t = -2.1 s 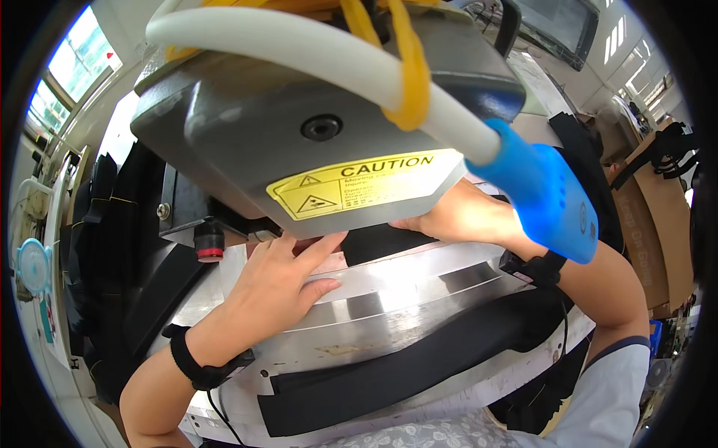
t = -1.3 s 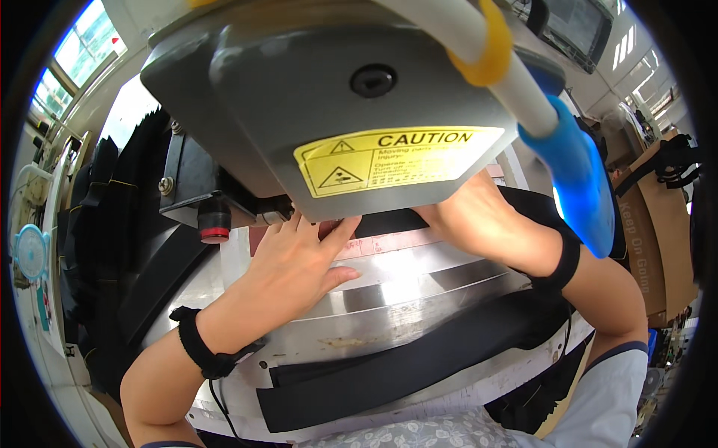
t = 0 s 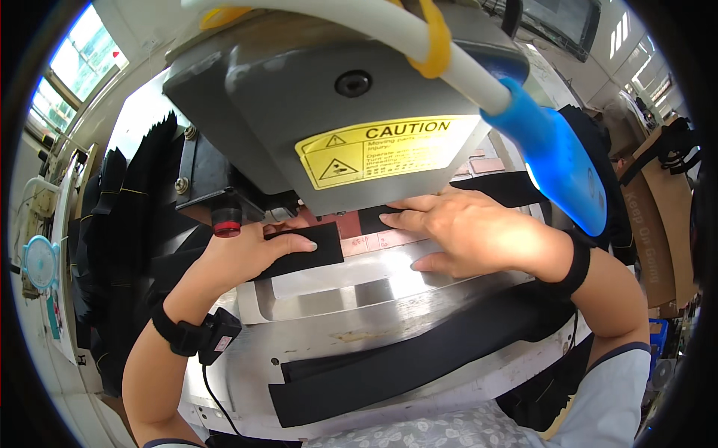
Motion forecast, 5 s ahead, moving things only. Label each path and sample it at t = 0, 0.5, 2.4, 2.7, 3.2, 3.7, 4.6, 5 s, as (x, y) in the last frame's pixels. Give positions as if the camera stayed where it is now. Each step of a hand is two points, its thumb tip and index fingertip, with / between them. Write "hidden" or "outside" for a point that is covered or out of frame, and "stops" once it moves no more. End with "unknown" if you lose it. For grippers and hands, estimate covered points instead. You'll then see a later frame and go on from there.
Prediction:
long black fabric strip: (494, 187) (477, 184) (487, 184) (486, 185) (488, 189) (484, 174) (493, 192) (451, 211)
black fabric strip: (202, 255) (198, 253) (216, 245) (216, 247) (213, 252) (215, 242) (216, 255) (290, 240)
left hand: (306, 245)/(293, 233) (281, 199)/(320, 200) (300, 247)/(341, 218) (298, 246)/(338, 222) (301, 254)/(345, 228) (304, 237)/(339, 205) (310, 261)/(329, 225) (284, 236)/(258, 222)
right hand: (422, 262)/(390, 214) (418, 262)/(388, 215) (415, 263)/(378, 223) (412, 260)/(376, 223) (423, 267)/(381, 231) (424, 240)/(388, 209) (435, 260)/(402, 232) (440, 201)/(449, 179)

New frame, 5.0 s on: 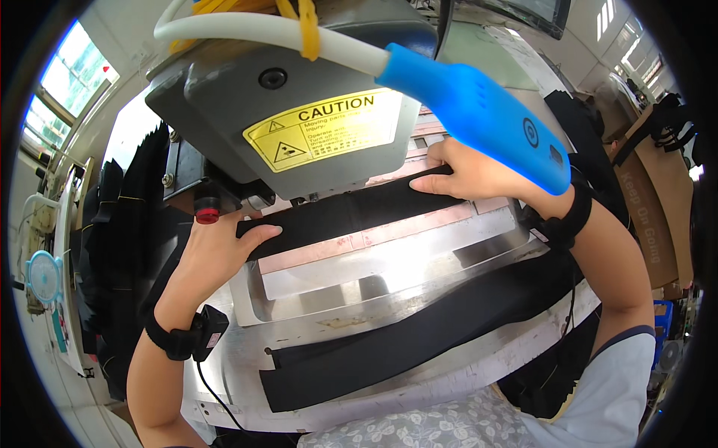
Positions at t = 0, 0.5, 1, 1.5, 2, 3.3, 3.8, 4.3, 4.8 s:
long black fabric strip: (426, 193) (429, 149) (430, 112) (430, 112) hidden hidden hidden hidden hidden
long black fabric strip: hidden hidden hidden (433, 265) (483, 159) (464, 160) (471, 155) stops
black fabric strip: hidden hidden (180, 269) (180, 269) (180, 269) (180, 269) (193, 240) (208, 242) (204, 236)
left hand: (274, 229)/(249, 218) (242, 195)/(236, 182) (335, 409)/(341, 357) (329, 368)/(336, 318) (335, 246)/(327, 248) (341, 246)/(346, 205) (211, 242)/(188, 222) (311, 229)/(297, 210) (330, 209)/(305, 182)
right hand: (421, 186)/(430, 165) (414, 123)/(413, 106) (458, 348)/(423, 318) (448, 254)/(454, 251) (392, 210)/(395, 195) (421, 232)/(376, 210) (418, 225)/(377, 207) (420, 227)/(376, 210) (425, 225)/(375, 208)

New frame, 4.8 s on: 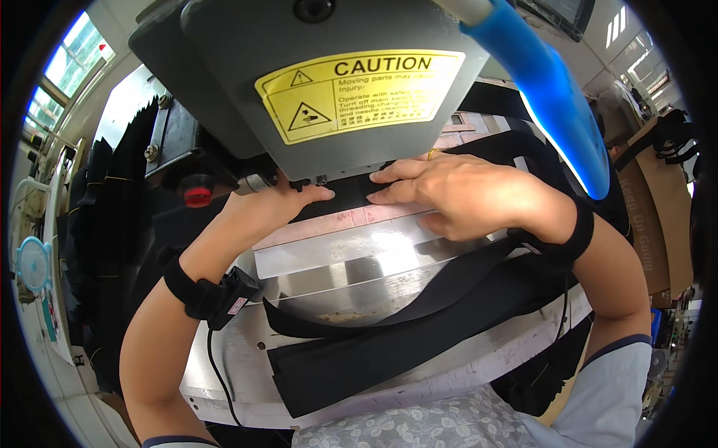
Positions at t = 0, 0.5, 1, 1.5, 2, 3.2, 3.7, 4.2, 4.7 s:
long black fabric strip: (488, 148) (484, 149) (483, 148) (487, 152) (480, 140) (431, 184) hidden hidden hidden
black fabric strip: (193, 222) (194, 224) (197, 224) (195, 229) (197, 217) (272, 217) hidden hidden hidden
long black fabric strip: (443, 286) (443, 286) (443, 286) (443, 286) (443, 286) (443, 286) (443, 286) (444, 282) (378, 219)
left hand: (330, 194)/(303, 165) (329, 197)/(306, 170) (314, 211)/(320, 196) (307, 218)/(332, 200) (300, 201)/(331, 180) (278, 211)/(243, 197) (252, 175)/(253, 160) (281, 323)/(278, 297) (315, 208)/(303, 213)
right hand: (431, 216)/(380, 196) (430, 212)/(370, 198) (431, 208)/(372, 199) (437, 214)/(372, 207) (441, 195)/(379, 187) (435, 174)/(449, 146) (404, 123)/(393, 104) (412, 252)/(400, 212) (403, 248)/(402, 217)

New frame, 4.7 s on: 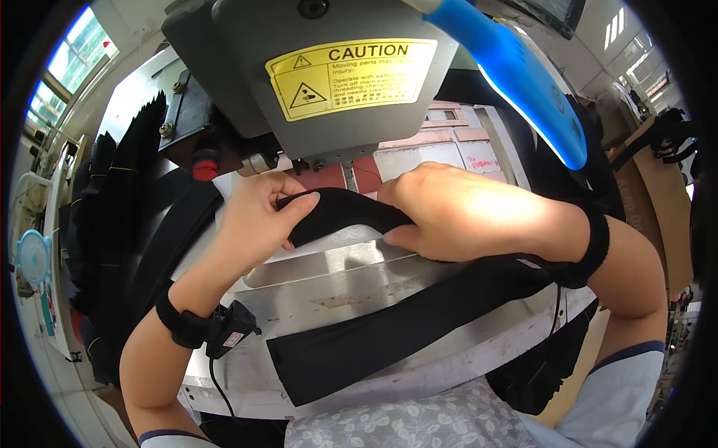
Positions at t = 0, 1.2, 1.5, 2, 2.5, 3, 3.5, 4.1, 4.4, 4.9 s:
long black fabric strip: (376, 213) (424, 168) (457, 149) (462, 142) (468, 143) (470, 145) (471, 145) (468, 145) (465, 144) (470, 139)
black fabric strip: (168, 241) (168, 241) (168, 241) (183, 213) (215, 230) (195, 211) (196, 210) (200, 209) (201, 211) (203, 205)
left hand: (314, 197)/(303, 203) (347, 230)/(345, 176) (346, 228)/(343, 176) (198, 212)/(176, 192) (256, 206)/(244, 186) (322, 185)/(304, 163) (331, 181)/(305, 164) (312, 199)/(322, 174) (296, 211)/(326, 185) (301, 201)/(333, 177)
right hand: (398, 235)/(397, 206) (429, 148)/(416, 134) (419, 213)/(376, 188) (411, 206)/(376, 188) (413, 208)/(374, 188) (417, 208)/(375, 187) (424, 208)/(365, 180) (428, 211)/(366, 186) (427, 207)/(365, 187) (421, 204)/(373, 184)

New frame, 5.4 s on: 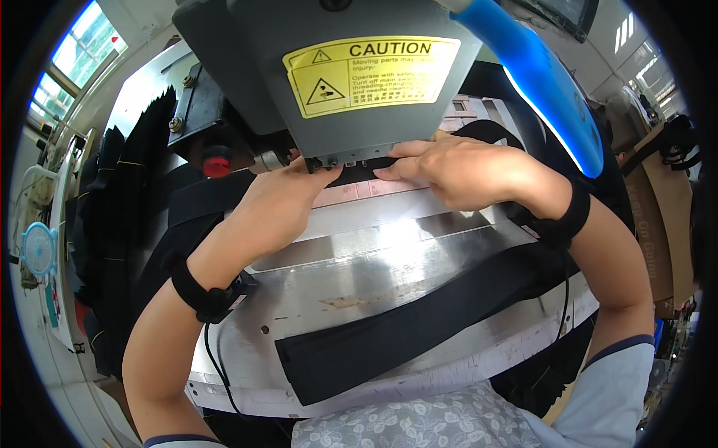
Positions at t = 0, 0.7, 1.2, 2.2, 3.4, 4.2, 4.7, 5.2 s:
long black fabric strip: (478, 131) (424, 174) (419, 168) hidden hidden hidden hidden hidden
black fabric strip: (211, 196) (272, 201) (270, 189) hidden hidden hidden hidden hidden
long black fabric strip: (440, 314) (440, 314) (440, 314) (438, 312) (426, 173) (423, 171) (482, 146) (480, 144)
left hand: (307, 192)/(332, 169) (297, 210)/(268, 175) (261, 189)/(240, 177) (347, 393)/(367, 349) (350, 228)/(358, 182) (351, 224)/(358, 181) (284, 207)/(269, 166) (192, 220)/(174, 203)
right hand: (440, 182)/(385, 171) (431, 179)/(426, 151) (403, 151)/(408, 135) (433, 350)/(416, 324) (406, 149)/(417, 147) (403, 148)/(407, 144) (421, 205)/(392, 179) (420, 212)/(391, 180)

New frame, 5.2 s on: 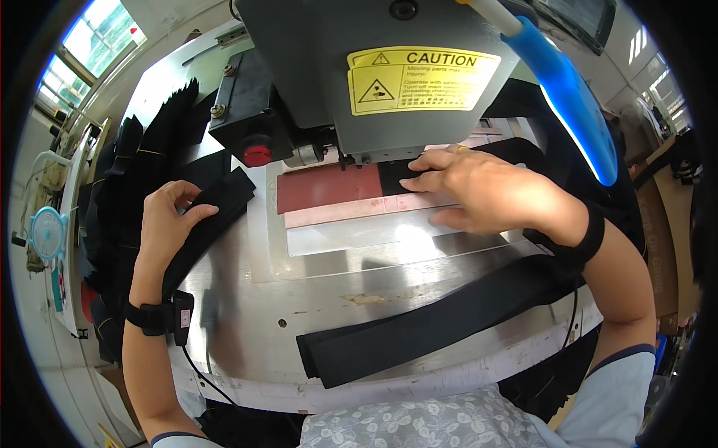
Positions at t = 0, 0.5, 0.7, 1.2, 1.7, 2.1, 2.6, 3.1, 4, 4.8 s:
long black fabric strip: (499, 151) (501, 151) (502, 150) (501, 151) (501, 151) (500, 152) (499, 153) (500, 157) (499, 153) (436, 172)
black fabric strip: (202, 230) (230, 215) (228, 211) (232, 195) (232, 194) (238, 196) (239, 198) (242, 203) (240, 204) (298, 187)
left hand: (212, 211)/(193, 194) (250, 204)/(243, 186) (329, 198)/(316, 175) (364, 175)/(342, 160) (363, 177)/(339, 164) (350, 199)/(353, 176) (344, 205)/(359, 183) (344, 211)/(367, 190) (336, 211)/(359, 189) (303, 191)/(280, 168)
right hand: (440, 214)/(413, 182) (442, 217)/(411, 185) (443, 217)/(410, 182) (444, 219)/(408, 183) (444, 216)/(399, 187) (444, 222)/(398, 190) (430, 223)/(397, 192) (452, 229)/(407, 197) (450, 217)/(414, 195) (436, 167)/(451, 155)

